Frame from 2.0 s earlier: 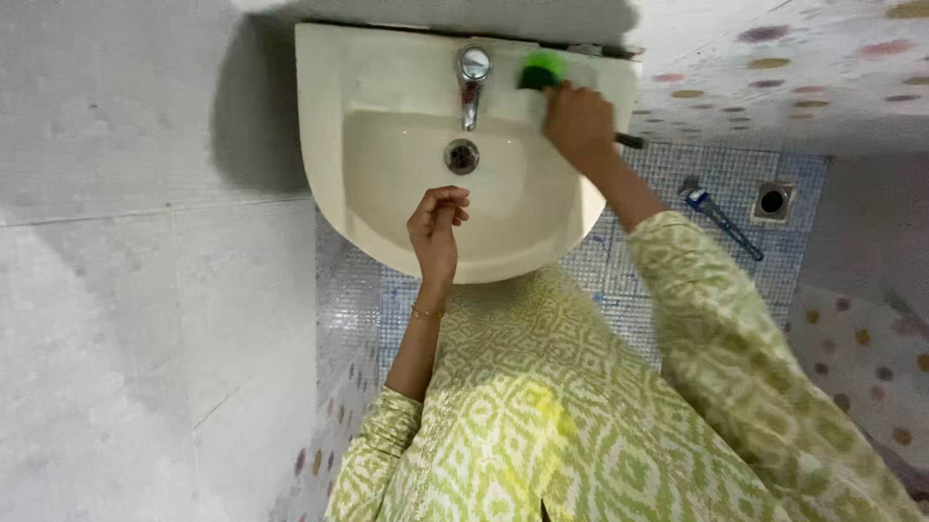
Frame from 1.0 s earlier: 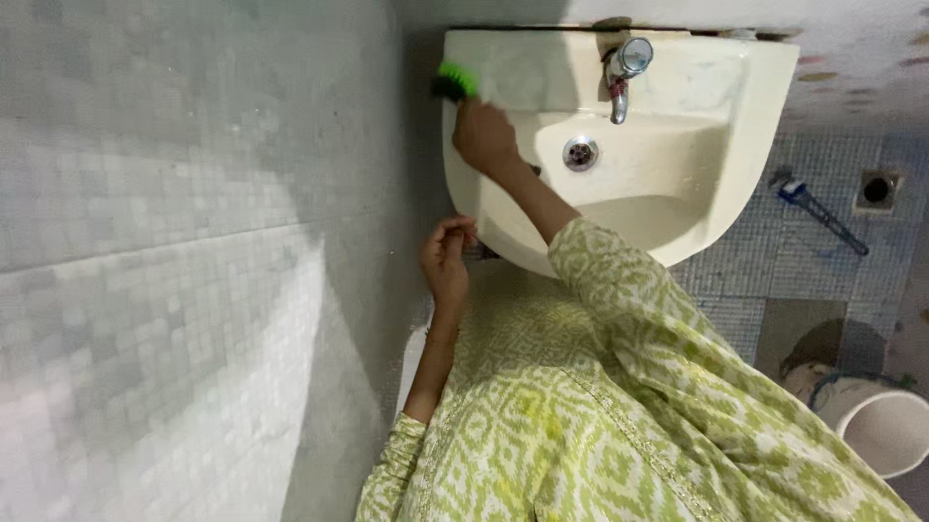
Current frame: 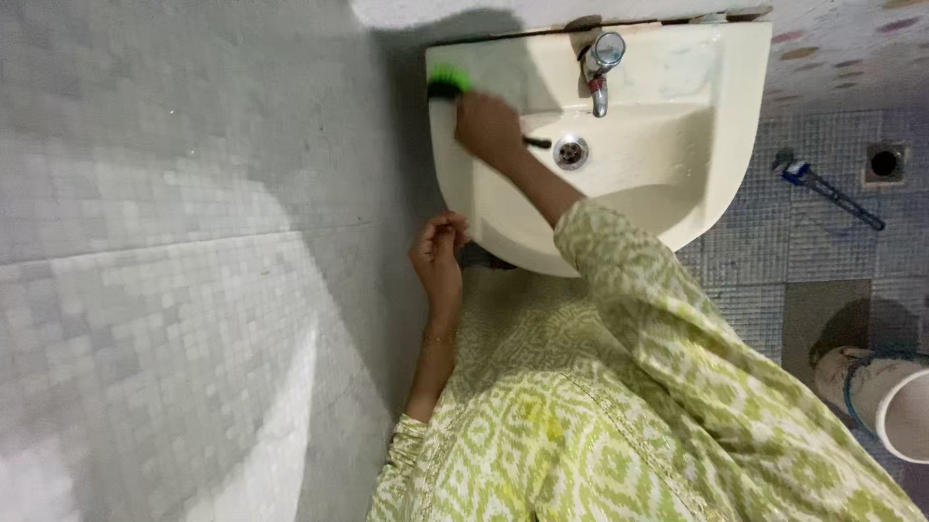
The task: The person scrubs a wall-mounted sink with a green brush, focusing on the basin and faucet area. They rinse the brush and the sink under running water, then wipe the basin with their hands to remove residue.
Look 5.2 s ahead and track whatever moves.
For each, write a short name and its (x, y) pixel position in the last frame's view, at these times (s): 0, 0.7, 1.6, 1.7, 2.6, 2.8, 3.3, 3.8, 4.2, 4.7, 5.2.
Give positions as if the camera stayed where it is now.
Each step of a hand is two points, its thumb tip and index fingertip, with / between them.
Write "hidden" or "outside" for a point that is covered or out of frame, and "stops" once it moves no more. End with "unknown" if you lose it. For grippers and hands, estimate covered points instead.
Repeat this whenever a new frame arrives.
green scrub brush: (476, 106) (462, 65) (501, 244) (538, 254) (640, 235) (531, 262) (692, 198) (609, 229) (635, 241) (704, 44) (660, 84)
left hand: (445, 224)/(458, 220) (419, 255)/(430, 249) (403, 255)/(413, 247) (406, 252)/(417, 246) (470, 225)/(481, 221) (496, 225)/(510, 223) (535, 229)/(550, 231) (535, 212)/(551, 213) (511, 220)/(527, 217) (557, 201)/(574, 195) (549, 185)/(567, 177)
right hand: (462, 117)/(471, 120) (453, 94)/(461, 92) (481, 247)/(497, 250) (511, 260)/(525, 261) (627, 248)/(633, 250) (519, 268)/(521, 261) (676, 197)/(676, 211) (599, 223)/(603, 228) (628, 234)/(635, 242) (680, 52)/(694, 67) (653, 80)/(669, 93)

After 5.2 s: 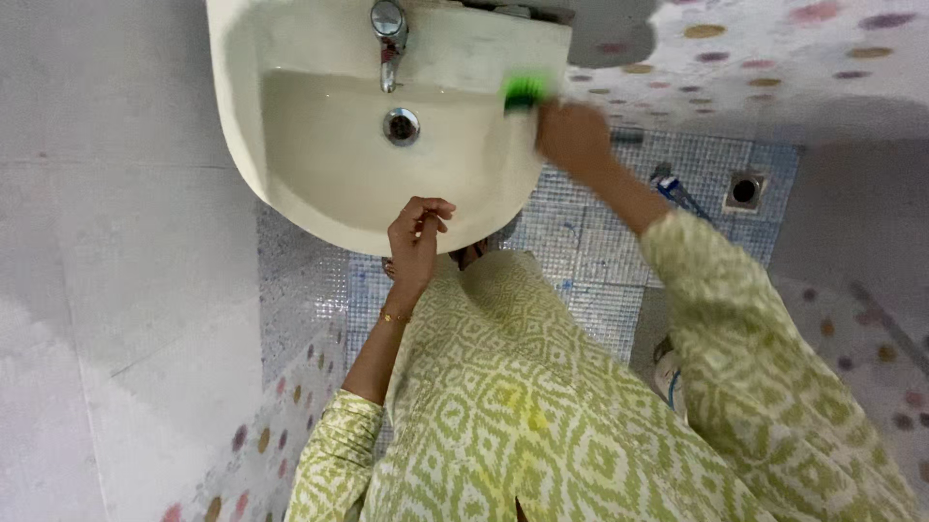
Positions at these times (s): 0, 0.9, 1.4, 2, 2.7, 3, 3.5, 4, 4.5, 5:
green scrub brush: (559, 112) (540, 119) (581, 85) (590, 122) (580, 172) (531, 173) (562, 186) (529, 212) (458, 233) (438, 225)
left hand: (430, 211)/(449, 207) (424, 208)/(441, 200) (427, 211)/(445, 205) (426, 220)/(444, 216) (412, 213)/(427, 214) (399, 211)/(413, 211) (394, 206)/(409, 207) (389, 194)/(403, 196) (402, 193)/(417, 195) (408, 200)/(422, 201)
right hand: (552, 106)/(567, 122) (534, 93)/(550, 110) (559, 90)/(573, 111) (574, 144)/(569, 114) (557, 169)/(575, 160) (510, 171)/(518, 161) (524, 191)/(529, 188) (498, 206)/(495, 201) (447, 224)/(462, 220) (436, 233)/(443, 222)

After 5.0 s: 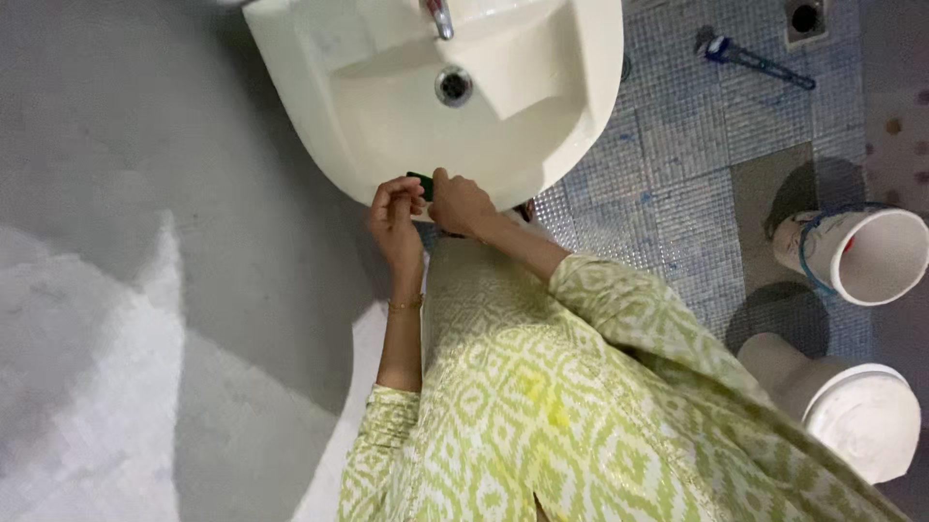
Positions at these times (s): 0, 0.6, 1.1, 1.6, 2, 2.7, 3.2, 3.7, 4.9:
green scrub brush: (450, 196) (489, 186) (497, 195) (511, 173) (598, 153) (495, 147) (461, 96) (414, 157) (480, 132)
left hand: (403, 188)/(416, 183) (418, 187)/(429, 181) (416, 201)/(427, 194) (415, 204)/(428, 200) (431, 197)/(445, 191) (366, 237)/(375, 227) (346, 230)/(352, 219) (302, 142)/(314, 132) (274, 100)/(284, 88)
right hand: (450, 205)/(454, 190) (489, 182)/(488, 163) (500, 203)/(505, 173) (501, 180)/(518, 152) (581, 152)/(594, 145) (469, 159)/(476, 146) (422, 110)/(428, 101) (407, 142)/(408, 142) (455, 142)/(465, 129)

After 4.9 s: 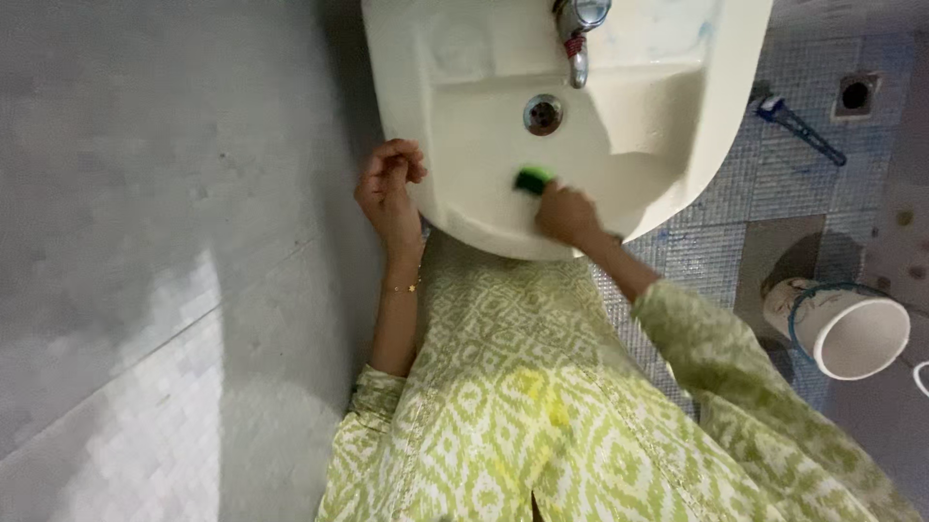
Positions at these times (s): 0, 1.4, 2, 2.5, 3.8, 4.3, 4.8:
green scrub brush: (559, 199) (367, 70) (486, 87) (386, 57) (524, 112) (529, 119) (559, 98)
left hand: (400, 155)/(414, 148) (297, 223)/(308, 220) (337, 201)/(349, 195) (385, 192)/(400, 188) (390, 195)/(401, 192) (410, 192)/(422, 190) (382, 192)/(395, 190)
right hand: (533, 204)/(544, 192) (369, 101)/(356, 69) (470, 92)/(481, 73) (389, 75)/(392, 49) (510, 117)/(519, 104) (536, 108)/(537, 121) (564, 90)/(564, 106)

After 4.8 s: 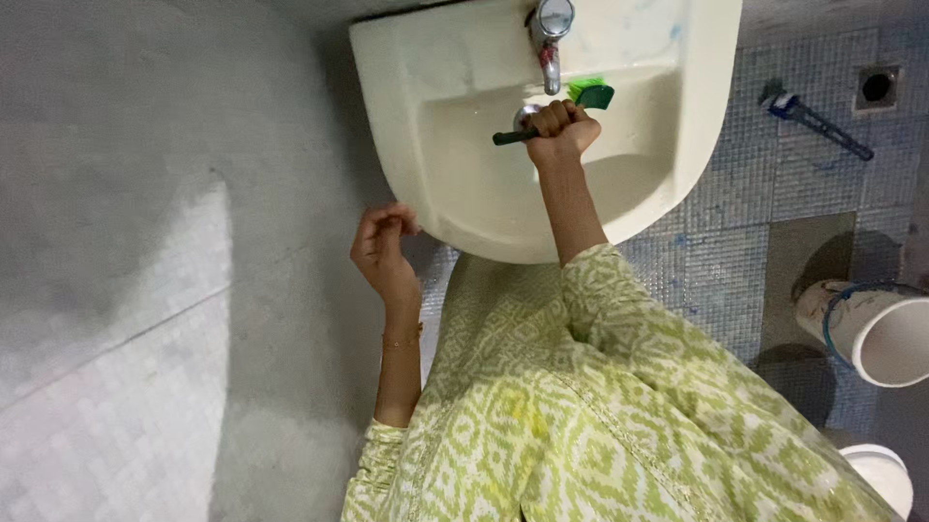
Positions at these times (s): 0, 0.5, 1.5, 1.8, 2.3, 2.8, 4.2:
green scrub brush: (560, 115) (582, 119) (545, 145) (542, 88) (566, 75) (560, 64) (520, 163)
round chrome faucet knob: (555, 16) (555, 16) (555, 16) (555, 16) (555, 16) (402, 65) (436, 38)
left hand: (390, 212)/(402, 209) (389, 204)/(400, 201) (395, 184)/(406, 181) (400, 190)/(411, 186) (427, 171)/(437, 165) (426, 74)/(390, 42) (455, 18)/(452, 50)
right hand: (564, 107)/(566, 122) (586, 111)/(589, 120) (549, 133)/(539, 151) (545, 86)/(540, 101) (557, 86)/(564, 83) (551, 82)/(564, 81) (492, 158)/(501, 163)

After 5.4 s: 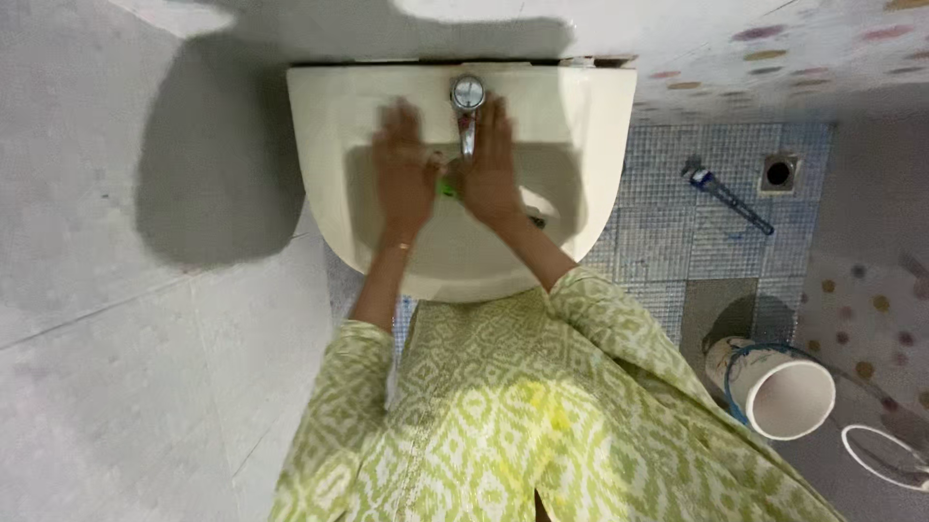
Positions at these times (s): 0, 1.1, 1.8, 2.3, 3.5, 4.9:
left hand: (426, 150)/(397, 110) (462, 162)/(476, 172) (418, 176)/(444, 167) (458, 173)/(474, 176) (447, 180)/(450, 182) (433, 154)/(425, 109)
right hand: (450, 159)/(487, 136) (488, 125)/(476, 117) (449, 168)/(434, 171) (482, 174)/(480, 167) (462, 163)/(452, 167) (494, 166)/(482, 163)

